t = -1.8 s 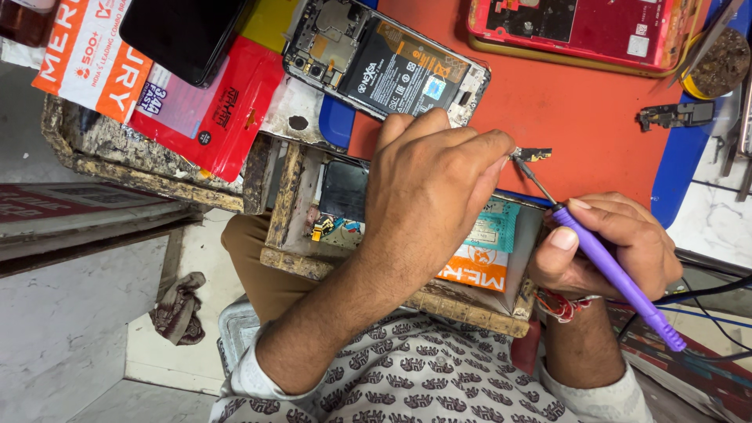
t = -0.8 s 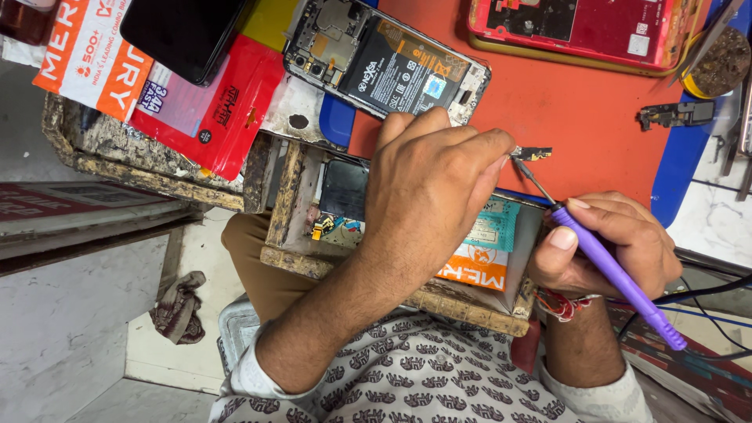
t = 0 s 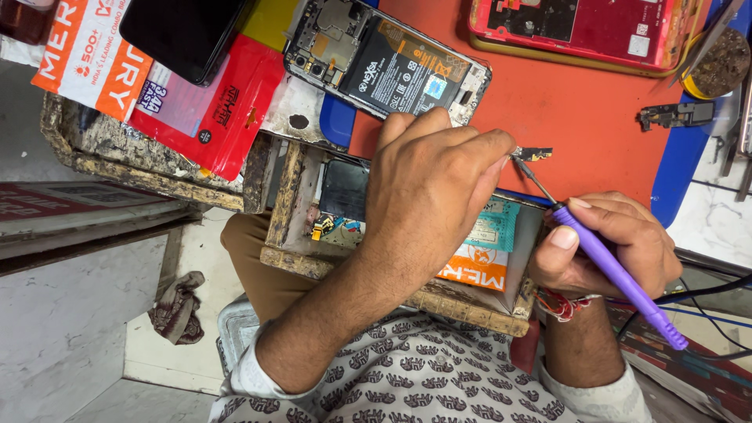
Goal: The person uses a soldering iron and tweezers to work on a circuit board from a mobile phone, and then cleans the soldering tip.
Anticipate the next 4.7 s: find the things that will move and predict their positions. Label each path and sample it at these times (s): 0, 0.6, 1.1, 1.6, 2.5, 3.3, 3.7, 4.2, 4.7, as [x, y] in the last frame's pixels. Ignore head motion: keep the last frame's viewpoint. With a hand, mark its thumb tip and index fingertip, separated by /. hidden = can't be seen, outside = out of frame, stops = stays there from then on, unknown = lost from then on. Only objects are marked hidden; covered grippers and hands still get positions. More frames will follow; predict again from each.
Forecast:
purple soldering iron: [603, 255] [602, 255] [614, 261] [611, 256] [609, 255] [609, 257] [606, 256] [633, 262] [626, 251]
right hand: [566, 214]/[583, 204] [566, 213]/[583, 203] [574, 218]/[595, 206] [575, 214]/[597, 204] [573, 215]/[590, 205] [573, 215]/[589, 203] [570, 213]/[587, 203] [597, 234]/[625, 214] [607, 229]/[644, 211]

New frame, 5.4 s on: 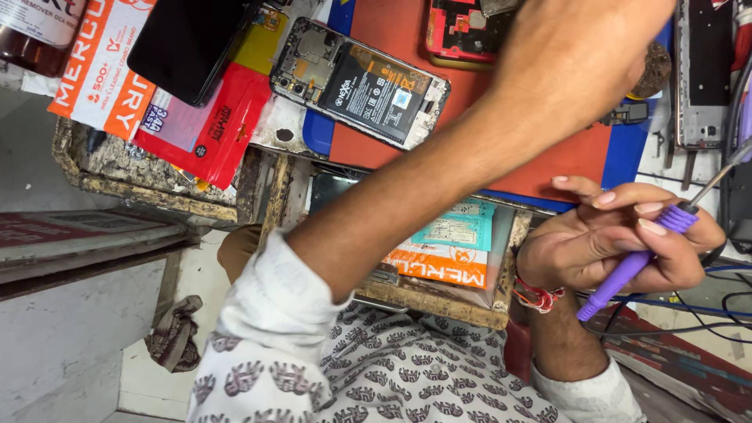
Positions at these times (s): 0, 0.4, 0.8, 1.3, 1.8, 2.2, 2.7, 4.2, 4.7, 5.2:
purple soldering iron: [665, 230] [649, 214] [616, 191] [609, 161] [556, 147] [586, 191] [641, 171] [607, 141] [602, 141] [599, 141]
metal tweezers: [558, 57] [524, 64] [516, 183] [423, 242] [391, 186] [406, 188] [411, 199] [418, 213] stops
left hand: [637, 33]/[641, 11] [457, 121]/[436, 136] [449, 227]/[440, 217] [458, 217]/[463, 201] [445, 181]/[446, 160] [453, 179]/[452, 159] [461, 184]/[458, 165] [453, 185]/[459, 174] [460, 188]/[459, 175] [464, 189]/[461, 174]
right hand: [634, 240]/[657, 220] [615, 228]/[640, 203] [533, 207]/[600, 192] [484, 183]/[579, 153] [480, 185]/[529, 140] [581, 197]/[591, 171] [622, 174]/[620, 161] [585, 138]/[576, 141] [578, 140]/[568, 140] [579, 142]/[567, 140]

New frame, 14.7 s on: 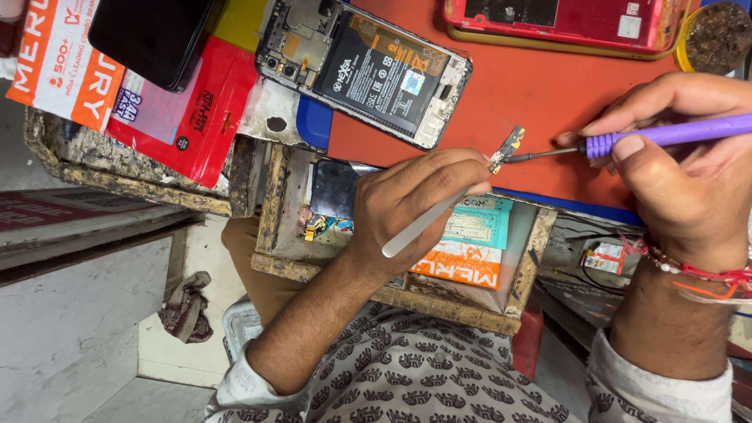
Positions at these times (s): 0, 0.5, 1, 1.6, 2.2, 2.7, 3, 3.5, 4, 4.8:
right hand: [620, 140]/[605, 138] [621, 140]/[605, 137] [622, 140]/[607, 140] [619, 137]/[606, 137] [616, 136]/[605, 136] [618, 135]/[607, 136] [619, 135]/[606, 136] [617, 136]/[604, 136] [618, 137]/[606, 137] [636, 134]/[620, 134]

